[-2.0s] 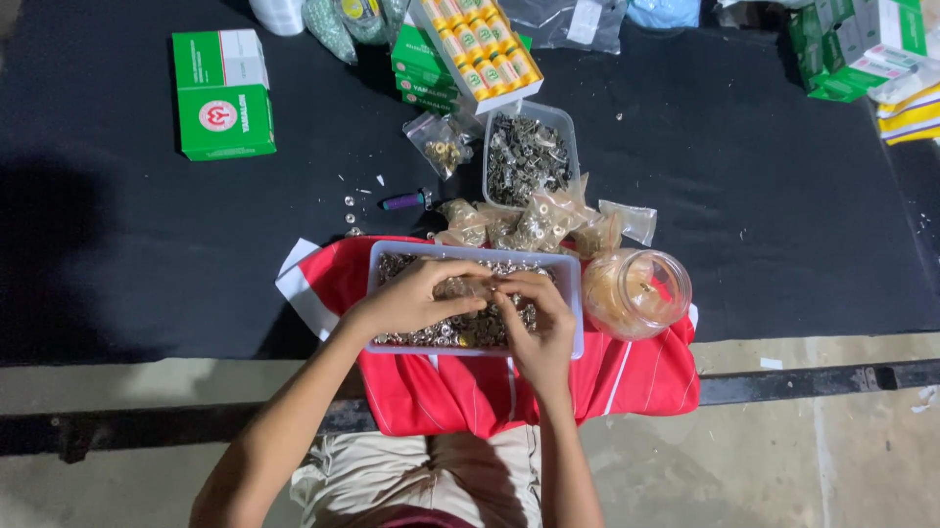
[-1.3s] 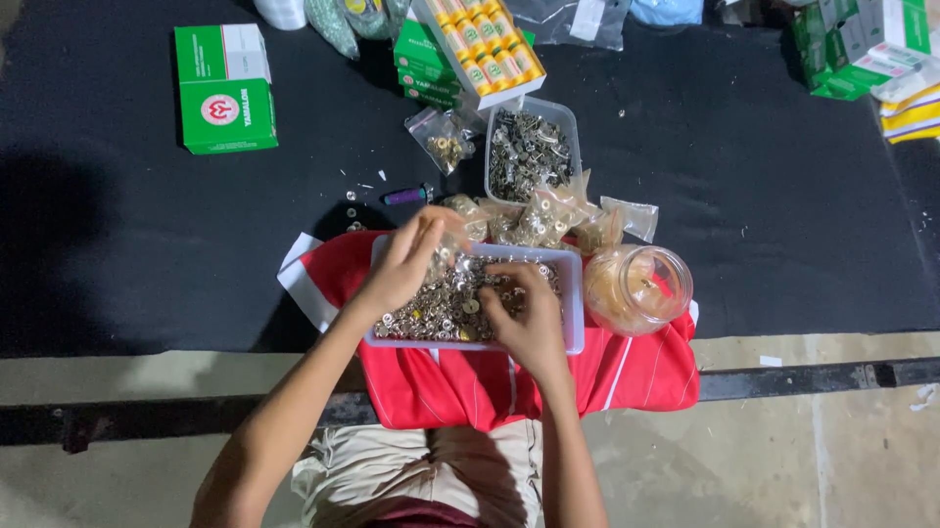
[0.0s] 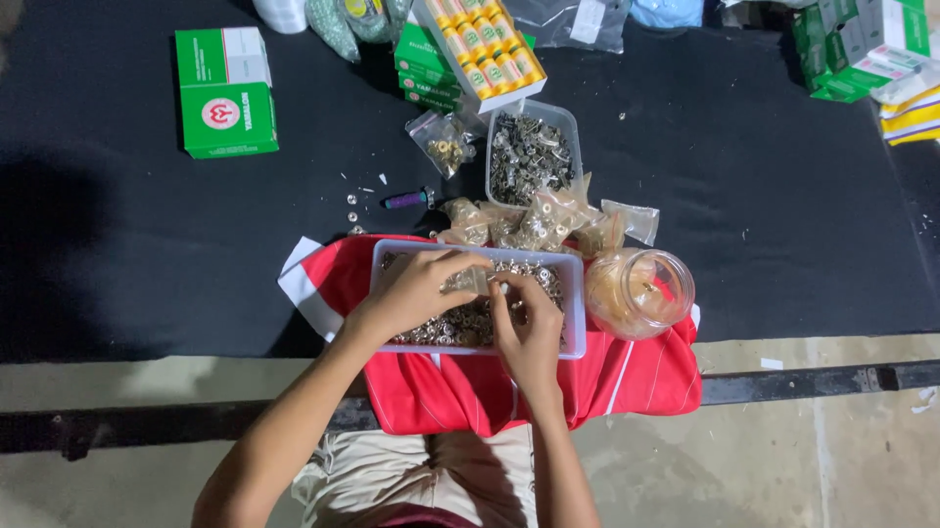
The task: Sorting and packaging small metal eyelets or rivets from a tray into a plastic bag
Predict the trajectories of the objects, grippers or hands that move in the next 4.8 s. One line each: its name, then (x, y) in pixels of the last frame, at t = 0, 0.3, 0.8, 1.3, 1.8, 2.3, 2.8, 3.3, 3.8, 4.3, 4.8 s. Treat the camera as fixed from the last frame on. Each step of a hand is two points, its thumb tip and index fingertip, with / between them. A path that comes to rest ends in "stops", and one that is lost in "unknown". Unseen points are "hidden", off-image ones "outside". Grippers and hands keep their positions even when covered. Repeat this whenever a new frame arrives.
small clear plastic bag of metal eyelets: (466, 280) (451, 246) (445, 237) (446, 238) (457, 244) (470, 280) (446, 243) (447, 243) (448, 243) (449, 242) (459, 254)
left hand: (475, 295)/(492, 261) (475, 261)/(479, 230) (476, 248)/(457, 221) (470, 239)/(457, 219) (477, 258)/(464, 233) (492, 302)/(483, 270) (463, 249)/(458, 251) (470, 251)/(463, 228) (471, 251)/(467, 227) (467, 247)/(467, 225) (482, 265)/(483, 236)
right hand: (495, 284)/(492, 274) (515, 284)/(506, 259) (470, 295)/(470, 286) (460, 308)/(438, 298) (498, 278)/(498, 264) (514, 281)/(515, 265) (479, 285)/(479, 269) (460, 297)/(459, 289) (467, 294)/(469, 274) (462, 305)/(462, 288) (485, 284)/(482, 270)

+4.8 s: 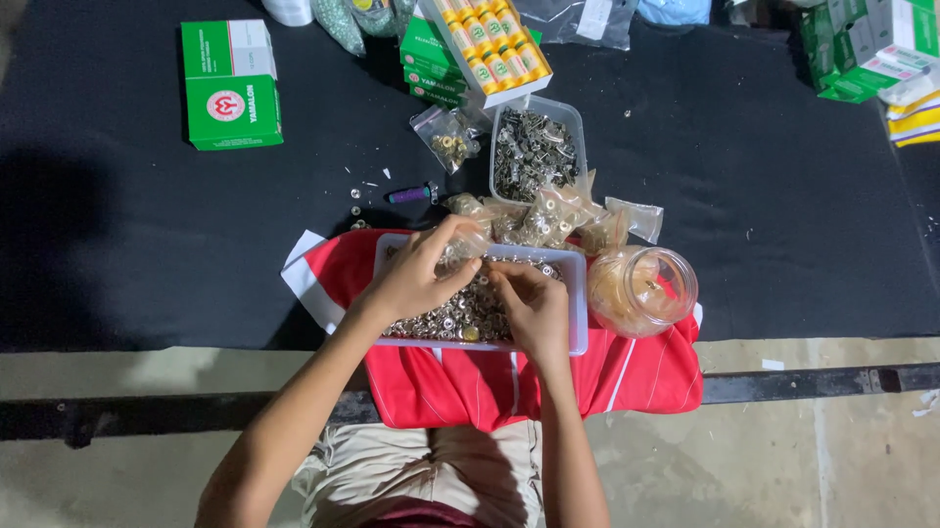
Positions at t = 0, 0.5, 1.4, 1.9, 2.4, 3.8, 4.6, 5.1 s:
small clear plastic bag of metal eyelets: (463, 246) (460, 244) (462, 267) (457, 263) (459, 267) (472, 276) (459, 234) (451, 243)
left hand: (485, 258)/(487, 229) (479, 251)/(484, 230) (486, 289)/(490, 255) (486, 283)/(485, 253) (485, 286)/(489, 258) (499, 295)/(507, 261) (471, 250)/(468, 222) (467, 249)/(466, 236)
right hand: (488, 277)/(485, 263) (483, 290)/(475, 280) (493, 279)/(487, 277) (487, 292)/(490, 274) (483, 294)/(494, 278) (499, 281)/(497, 278) (485, 275)/(487, 272) (478, 313)/(477, 295)

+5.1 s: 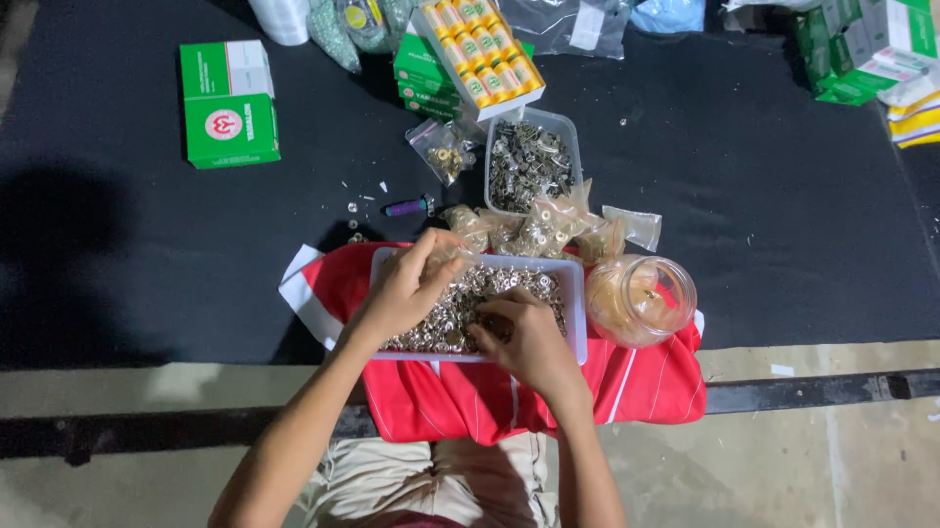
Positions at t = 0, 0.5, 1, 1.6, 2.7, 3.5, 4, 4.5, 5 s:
small clear plastic bag of metal eyelets: (444, 260) (454, 261) (467, 285) (470, 296) (443, 251) (460, 278) (466, 297) stops
left hand: (460, 265)/(459, 252) (475, 272)/(469, 258) (487, 298)/(488, 278) (492, 316)/(492, 285) (454, 254)/(455, 241) (484, 288)/(478, 271) (492, 313)/(492, 282) (493, 318)/(490, 289) (495, 322)/(491, 294)
right hand: (473, 329)/(472, 310) (475, 315)/(477, 304) (504, 299)/(508, 291) (502, 301)/(503, 292) (490, 303)/(494, 293) (511, 290)/(506, 286) (510, 299)/(503, 292) (499, 300)/(501, 292) (494, 304)/(491, 298)

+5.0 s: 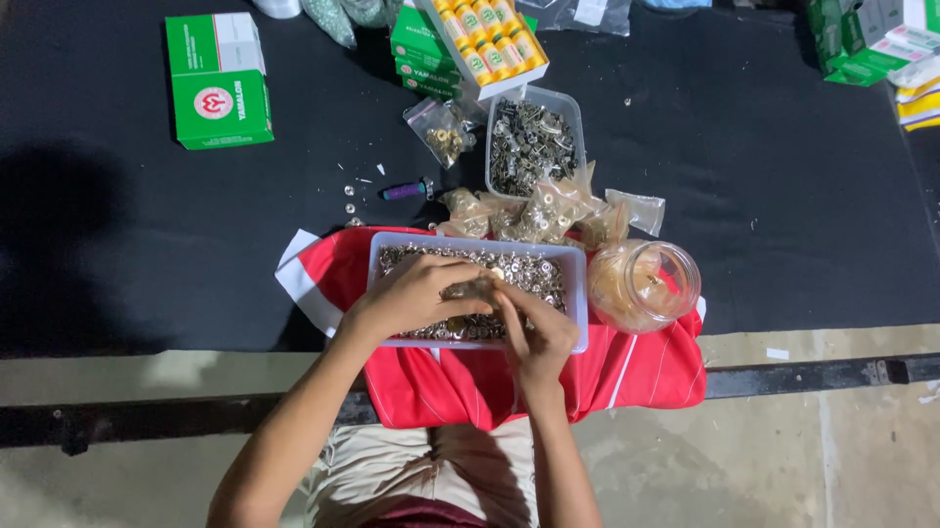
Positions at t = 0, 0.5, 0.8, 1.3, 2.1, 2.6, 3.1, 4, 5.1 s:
small clear plastic bag of metal eyelets: (466, 289) (446, 248) (412, 219) (426, 224) (453, 268) (452, 271) (454, 271) (451, 268) (457, 288)
left hand: (498, 309)/(494, 279) (455, 247)/(459, 221) (436, 231)/(428, 193) (441, 241)/(438, 191) (463, 287)/(467, 255) (468, 295)/(473, 263) (466, 292)/(475, 266) (468, 294)/(474, 271) (468, 304)/(477, 283)
right hand: (497, 291)/(494, 284) (539, 276)/(538, 255) (493, 283)/(506, 262) (472, 298)/(480, 258) (483, 291)/(484, 259) (478, 290)/(481, 273) (481, 283)/(482, 273) (484, 284)/(487, 273) (491, 325)/(490, 309)

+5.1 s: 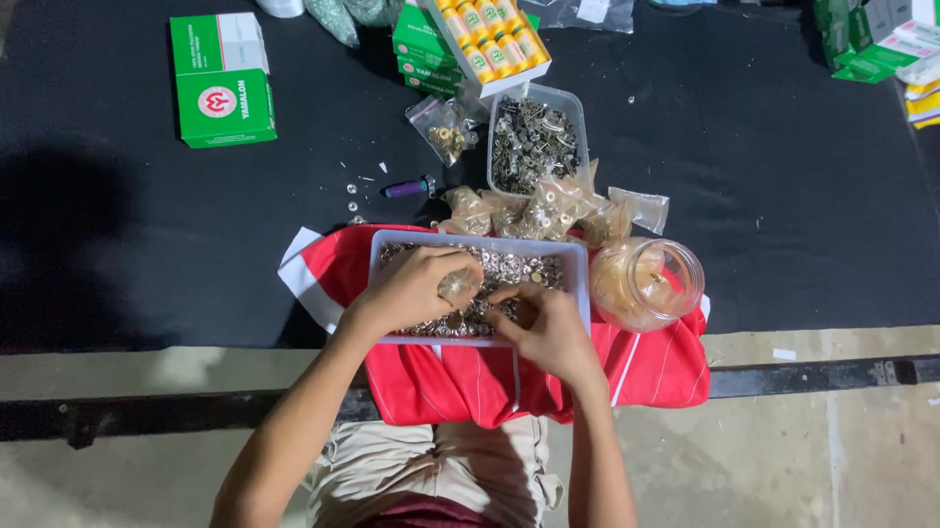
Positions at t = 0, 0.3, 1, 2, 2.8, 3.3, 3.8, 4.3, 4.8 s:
small clear plastic bag of metal eyelets: (457, 285) (456, 258) (466, 263) (473, 295) (435, 257) (448, 271) (457, 275) (461, 291) (457, 291)
left hand: (468, 301)/(476, 279) (475, 265)/(479, 255) (489, 282)/(487, 249) (472, 324)/(486, 264) (440, 266)/(438, 226) (473, 282)/(468, 270) (479, 283)/(475, 272) (488, 308)/(477, 279) (488, 303)/(483, 283)
right hand: (491, 322)/(489, 306) (489, 318)/(486, 302) (513, 294)/(517, 286) (527, 300)/(508, 233) (500, 302)/(499, 291) (512, 295)/(511, 283) (500, 313)/(493, 295) (499, 303)/(499, 290) (505, 301)/(504, 291)

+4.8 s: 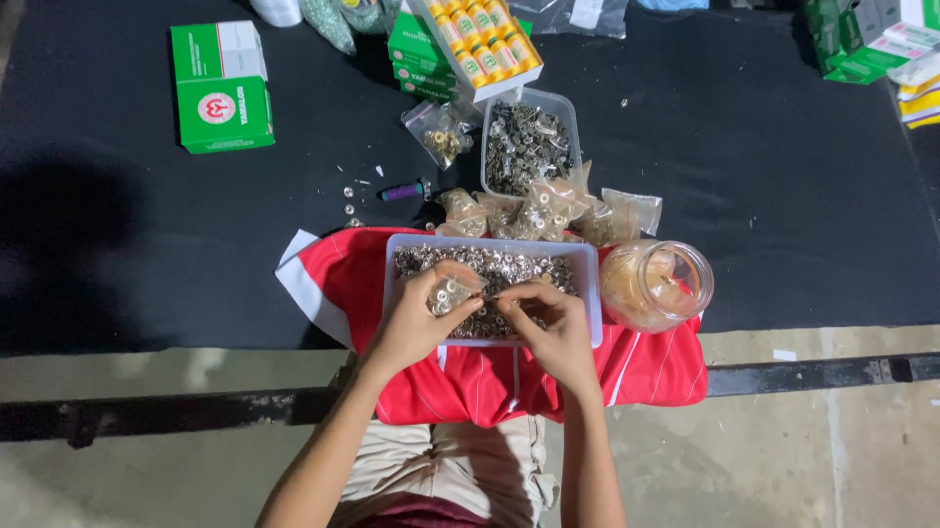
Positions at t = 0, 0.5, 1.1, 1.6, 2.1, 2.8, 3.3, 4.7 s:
small clear plastic bag of metal eyelets: (452, 293) (459, 296) (469, 303) (451, 274) (451, 273) (449, 279) (445, 272) (453, 279)
left hand: (483, 305)/(478, 285) (484, 309)/(489, 280) (482, 319)/(490, 288) (470, 276)/(463, 256) (466, 272)/(462, 260) (461, 274)/(470, 261) (479, 284)/(459, 261) (480, 300)/(468, 265)
right hand: (499, 303)/(498, 293) (516, 293)/(514, 286) (501, 302)/(498, 273) (508, 302)/(513, 284) (461, 317)/(491, 264) (476, 309)/(482, 281) (494, 304)/(489, 270) (486, 302)/(488, 271)

